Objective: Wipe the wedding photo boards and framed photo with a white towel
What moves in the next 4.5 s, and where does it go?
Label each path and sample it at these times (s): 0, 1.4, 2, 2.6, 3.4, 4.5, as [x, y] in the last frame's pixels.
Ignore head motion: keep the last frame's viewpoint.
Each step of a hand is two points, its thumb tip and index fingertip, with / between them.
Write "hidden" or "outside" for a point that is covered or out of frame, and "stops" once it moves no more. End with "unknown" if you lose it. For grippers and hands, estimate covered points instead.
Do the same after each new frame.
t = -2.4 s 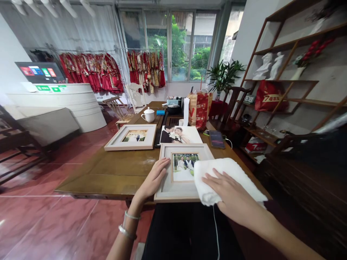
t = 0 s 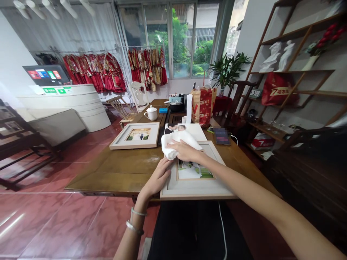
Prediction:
white towel: [179, 143] [226, 169] [212, 170] [222, 158] [242, 196] [232, 188]
right hand: [182, 153]/[166, 148] [235, 185]/[207, 174] [222, 189]/[195, 171] [238, 176]/[210, 161] [264, 222]/[220, 192] [244, 210]/[210, 183]

